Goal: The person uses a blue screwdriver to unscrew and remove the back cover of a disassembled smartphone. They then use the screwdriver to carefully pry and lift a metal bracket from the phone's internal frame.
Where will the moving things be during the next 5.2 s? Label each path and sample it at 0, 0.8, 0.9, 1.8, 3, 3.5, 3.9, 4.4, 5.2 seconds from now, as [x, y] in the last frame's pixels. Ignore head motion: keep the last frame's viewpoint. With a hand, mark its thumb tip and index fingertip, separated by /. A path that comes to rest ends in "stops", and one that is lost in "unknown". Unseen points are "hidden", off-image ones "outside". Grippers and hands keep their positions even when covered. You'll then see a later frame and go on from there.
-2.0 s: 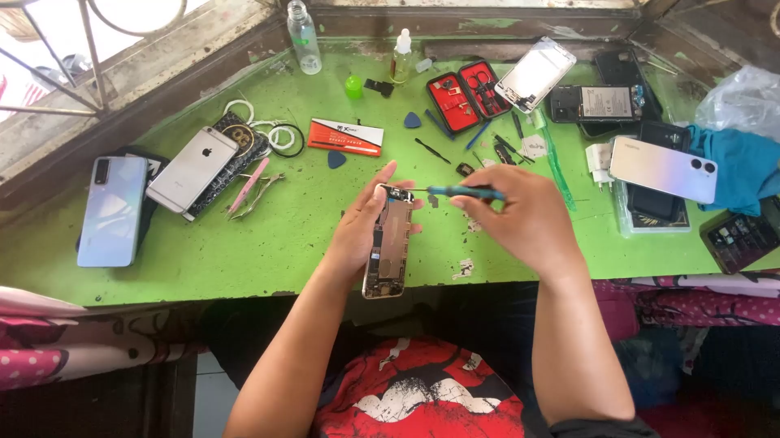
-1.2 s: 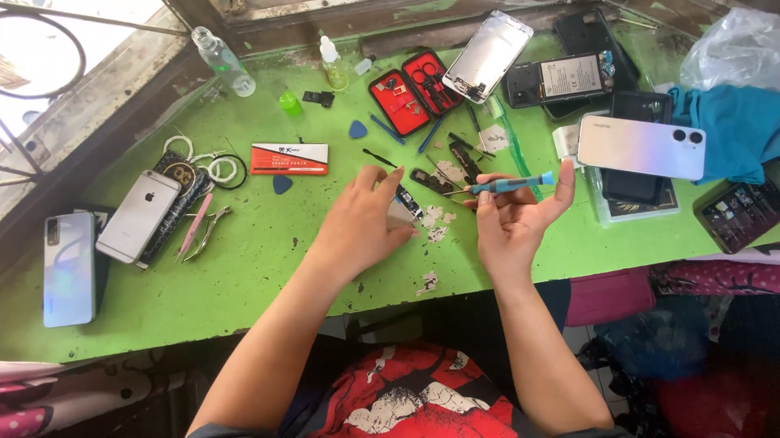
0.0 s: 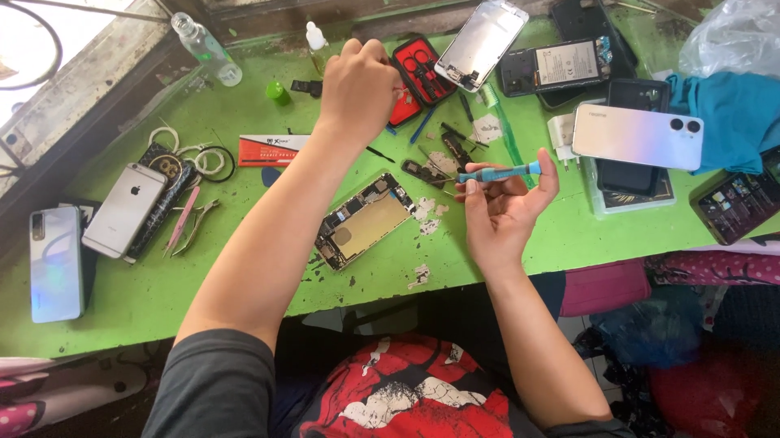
opened smartphone chassis: [363, 220] [363, 220] [363, 220] [363, 220] [367, 232] [366, 243] [360, 247] [363, 250] [364, 253]
blue screwdriver: [492, 174] [495, 183] [498, 189] [426, 214] [444, 208] [424, 219] [411, 230] [405, 231] [380, 222]
small metal bracket: hidden hidden hidden [378, 213] [410, 197] [388, 206] [371, 211] [367, 214] [348, 210]
left hand: [397, 85]/[395, 88] [372, 86]/[375, 89] [360, 128]/[362, 130] [359, 215]/[367, 217] [381, 221]/[371, 174] [359, 224]/[359, 186] [354, 225]/[352, 188] [354, 232]/[350, 194] [348, 224]/[352, 199]
right hand: [475, 183]/[537, 153] [481, 189]/[541, 154] [486, 203]/[534, 145] [388, 221]/[395, 210] [420, 203]/[423, 198] [394, 209]/[399, 208] [382, 216]/[387, 210] [376, 215]/[380, 211] [360, 208]/[359, 204]

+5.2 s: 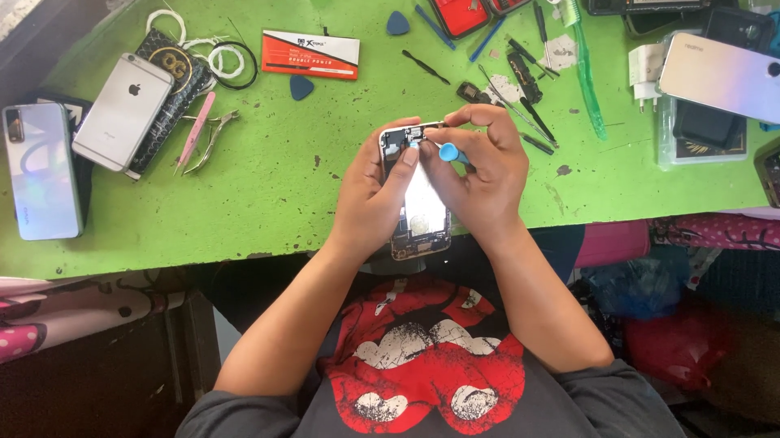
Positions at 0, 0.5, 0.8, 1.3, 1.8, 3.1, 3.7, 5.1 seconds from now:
opened smartphone chassis: [416, 191] [412, 194] [411, 194] [410, 193] [406, 196] [402, 191] stops
blue screwdriver: [455, 155] [433, 174] [428, 171] [427, 167] [422, 172] [413, 162] [406, 155] [446, 131]
left hand: [408, 155]/[415, 125] [404, 157]/[410, 132] [403, 155]/[410, 132] [400, 150]/[408, 129] [398, 155]/[406, 134] [390, 165]/[402, 124] [390, 160]/[411, 135] [383, 167]/[391, 124]
right hand: [431, 136]/[432, 130] [434, 141]/[431, 142] [434, 140]/[430, 141] [431, 141]/[428, 142] [427, 146]/[426, 146] [413, 139]/[417, 136] [411, 142]/[408, 135] [443, 132]/[439, 128]

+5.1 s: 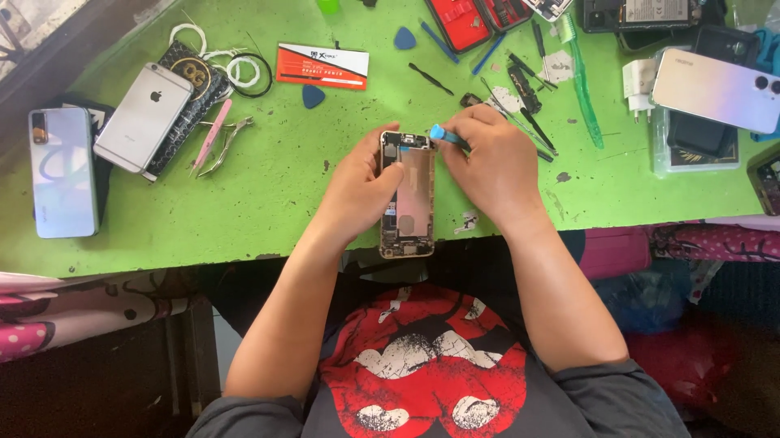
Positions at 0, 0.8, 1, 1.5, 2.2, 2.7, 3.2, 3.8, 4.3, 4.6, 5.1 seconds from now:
opened smartphone chassis: [407, 195] [389, 196] [382, 198] [382, 195] [385, 196] stops
blue screwdriver: [451, 137] [477, 118] [461, 102] [458, 120] [441, 123] [436, 118] [447, 111] [449, 110] [448, 112] [452, 107] [455, 109]
left hand: [391, 171]/[399, 131] [375, 161]/[381, 124] [378, 163]/[380, 126] [357, 142]/[400, 123] [359, 136]/[400, 127] [361, 134]/[402, 129] stops
right hand: [448, 139]/[445, 135] [466, 118]/[474, 105] [450, 103]/[506, 72] [439, 125]/[517, 95] [427, 128]/[478, 107] [420, 128]/[461, 98] [442, 120]/[485, 85] [441, 120]/[487, 85] [437, 121]/[483, 89] [441, 120]/[491, 81] [439, 120]/[495, 81]

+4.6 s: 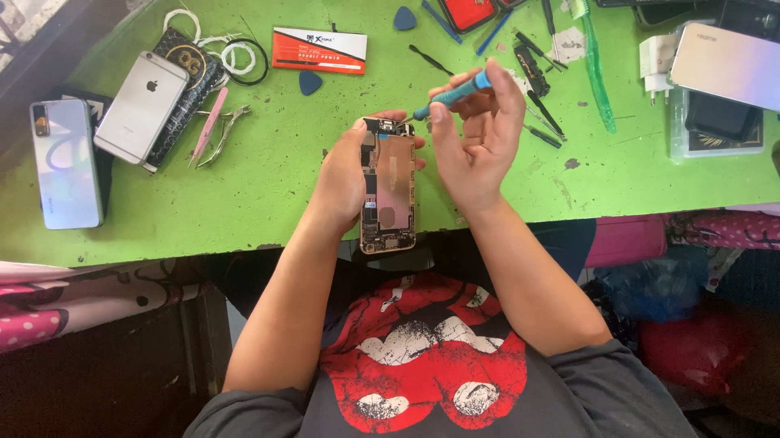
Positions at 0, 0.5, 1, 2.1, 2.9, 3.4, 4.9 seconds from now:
opened smartphone chassis: [388, 186] [387, 186] [379, 199] [388, 190] [372, 194] [380, 194] [382, 191]
blue screwdriver: [450, 96] [453, 98] [478, 84] [489, 81] [484, 91] [450, 119] [435, 115]
left hand: [361, 121]/[404, 115] [361, 121]/[405, 117] [367, 123]/[398, 134] [394, 115]/[431, 117] [348, 116]/[402, 119] [362, 128]/[411, 126] [366, 128]/[415, 116]
right hand: [440, 109]/[491, 68] [437, 109]/[494, 68] [467, 88]/[532, 53] [473, 85]/[538, 48] [472, 93]/[543, 68] [430, 125]/[505, 96] [432, 125]/[472, 95]

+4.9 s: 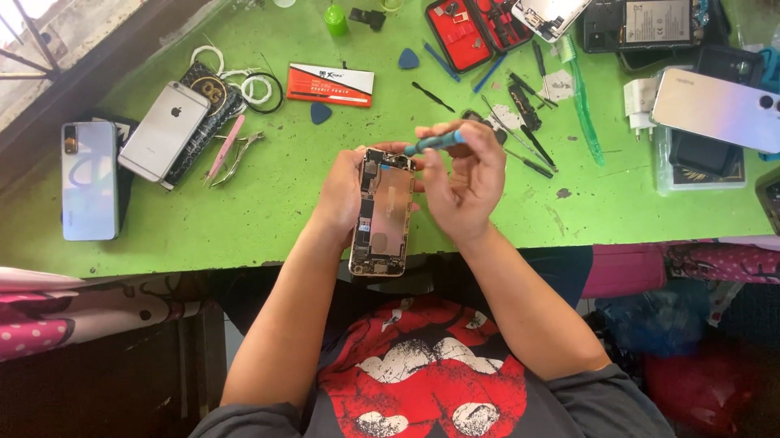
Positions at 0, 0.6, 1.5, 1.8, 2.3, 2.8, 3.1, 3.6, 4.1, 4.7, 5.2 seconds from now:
opened smartphone chassis: [383, 212] [384, 213] [382, 213] [383, 213] [380, 213] [379, 210] [379, 211] [380, 211] [364, 220] [375, 223] [386, 228]
blue screwdriver: [433, 144] [432, 151] [442, 143] [450, 139] [455, 124] [457, 126] [468, 125] [487, 128] [471, 131] [460, 128] [477, 147]
left hand: [370, 154]/[416, 144] [367, 154]/[416, 148] [369, 152]/[419, 143] [367, 152]/[408, 140] [374, 152]/[412, 134] [376, 149]/[417, 142] [377, 150]/[418, 141] [374, 150]/[421, 145] [343, 162]/[389, 154] [347, 164]/[387, 152] [357, 169]/[397, 157]
right hand: [430, 152]/[465, 126] [425, 159]/[463, 135] [428, 152]/[485, 124] [439, 144]/[499, 119] [447, 132]/[493, 103] [447, 135]/[492, 103] [457, 132]/[501, 107] [474, 133]/[526, 113] [479, 145]/[469, 126] [440, 151]/[442, 148] [414, 172]/[414, 175]

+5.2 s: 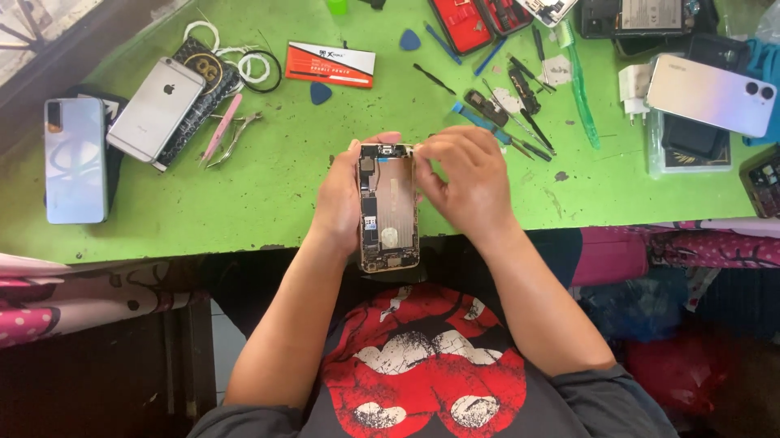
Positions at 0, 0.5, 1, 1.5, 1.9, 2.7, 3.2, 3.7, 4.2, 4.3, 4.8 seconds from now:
opened smartphone chassis: [389, 208] [391, 209] [390, 208] [389, 209] [389, 209] [362, 191] [366, 190] [372, 192] [383, 194] stops
blue screwdriver: [487, 127] [487, 127] [487, 127] [487, 127] [487, 127] [476, 99] [464, 101] [476, 100] [470, 101] [468, 104] [456, 106]
left hand: [360, 148]/[400, 137] [390, 177]/[400, 145] [389, 170]/[401, 145] [387, 165]/[397, 143] [388, 164]/[397, 144] [353, 143]/[359, 129] [357, 144]/[352, 117] [362, 145]/[356, 110] [377, 149]/[377, 126] [379, 150]/[379, 128] [382, 151]/[383, 133]
right hand: [419, 150]/[419, 153] [399, 161]/[400, 165] [405, 157]/[399, 164] [398, 162]/[401, 171] [397, 168]/[400, 173] [465, 113]/[498, 78] [450, 112]/[492, 74] [459, 110]/[520, 72] [453, 106]/[523, 73] [451, 110]/[518, 75] [439, 111]/[502, 75]

